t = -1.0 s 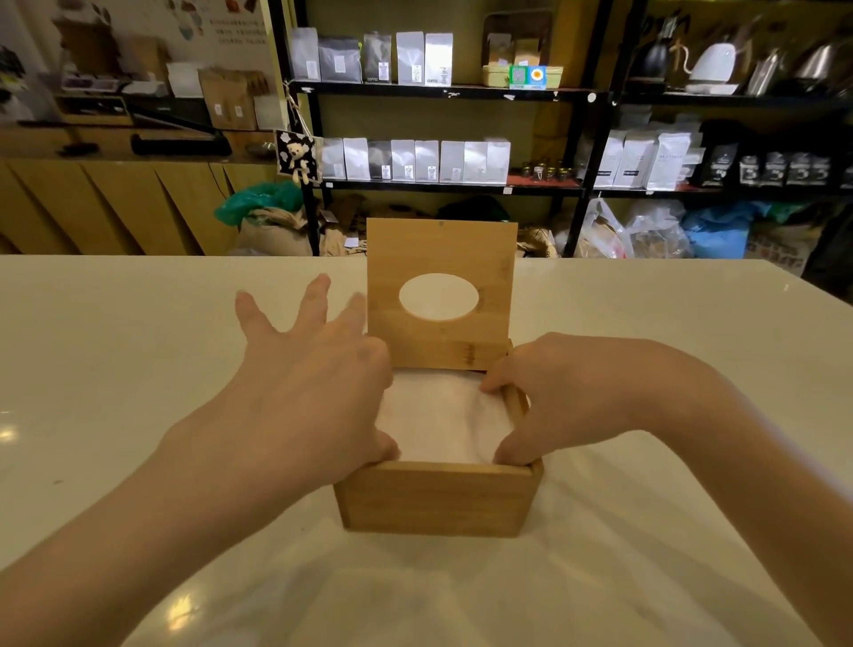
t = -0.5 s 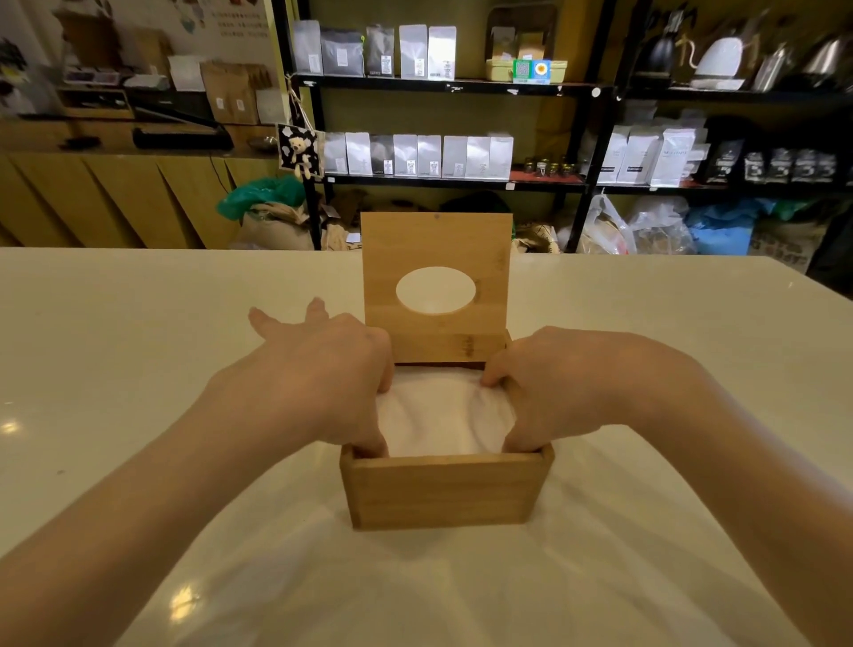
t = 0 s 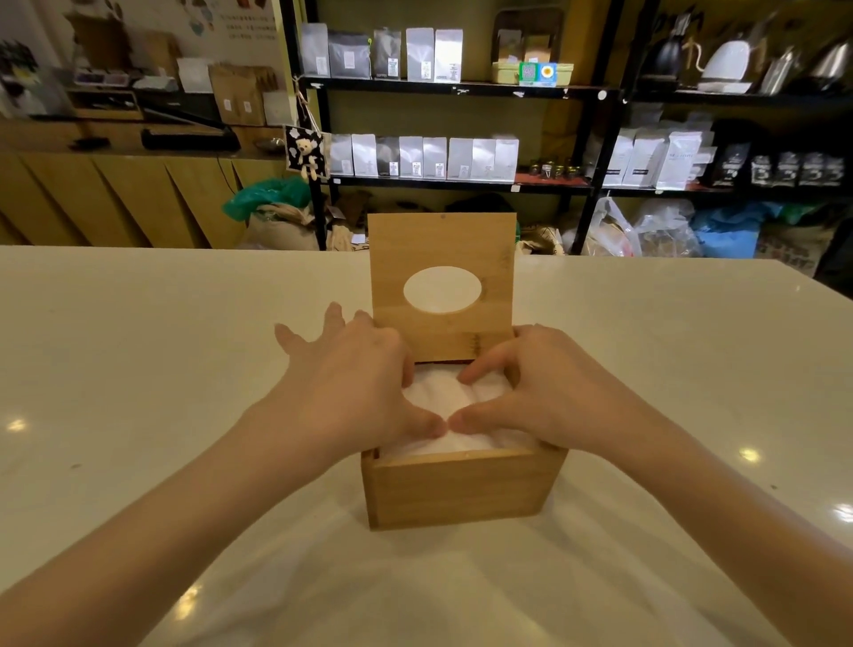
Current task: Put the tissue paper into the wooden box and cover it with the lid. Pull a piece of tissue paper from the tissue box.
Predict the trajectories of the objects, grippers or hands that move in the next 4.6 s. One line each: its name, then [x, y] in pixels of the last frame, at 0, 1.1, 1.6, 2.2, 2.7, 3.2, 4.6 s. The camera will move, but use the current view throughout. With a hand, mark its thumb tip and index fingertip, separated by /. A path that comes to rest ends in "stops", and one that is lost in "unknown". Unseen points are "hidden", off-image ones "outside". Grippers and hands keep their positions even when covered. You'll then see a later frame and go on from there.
wooden lid with oval hole: [443, 289] [452, 288] [456, 305] [460, 390] [459, 403] [453, 393] [453, 393]
white tissue paper: [448, 408] [460, 409] [460, 409] [460, 409] [460, 409] [436, 391] [440, 382]
left hand: [452, 426]/[411, 382] [439, 265]/[424, 196] [431, 302]/[405, 244] [419, 427]/[419, 378] [397, 419]/[419, 393] [437, 425]/[435, 331] [441, 424]/[440, 341]
right hand: [434, 425]/[446, 380] [479, 258]/[484, 201] [500, 279]/[495, 244] [533, 425]/[501, 386] [539, 422]/[505, 406] [438, 380]/[419, 370] [427, 356]/[418, 359]

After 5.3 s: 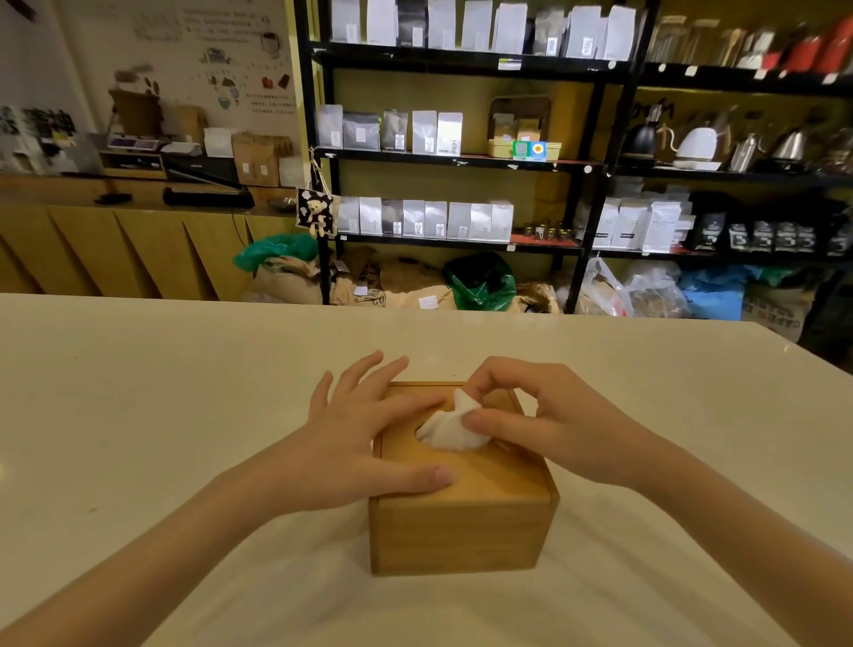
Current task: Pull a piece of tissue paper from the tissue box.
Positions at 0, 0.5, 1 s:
white tissue paper: [453, 424] [465, 421] [463, 403]
left hand: [460, 483]/[468, 397] [458, 440]/[469, 431] [448, 441]/[457, 347]
right hand: [456, 411]/[458, 411] [472, 415]/[462, 414] [466, 439]/[455, 366]

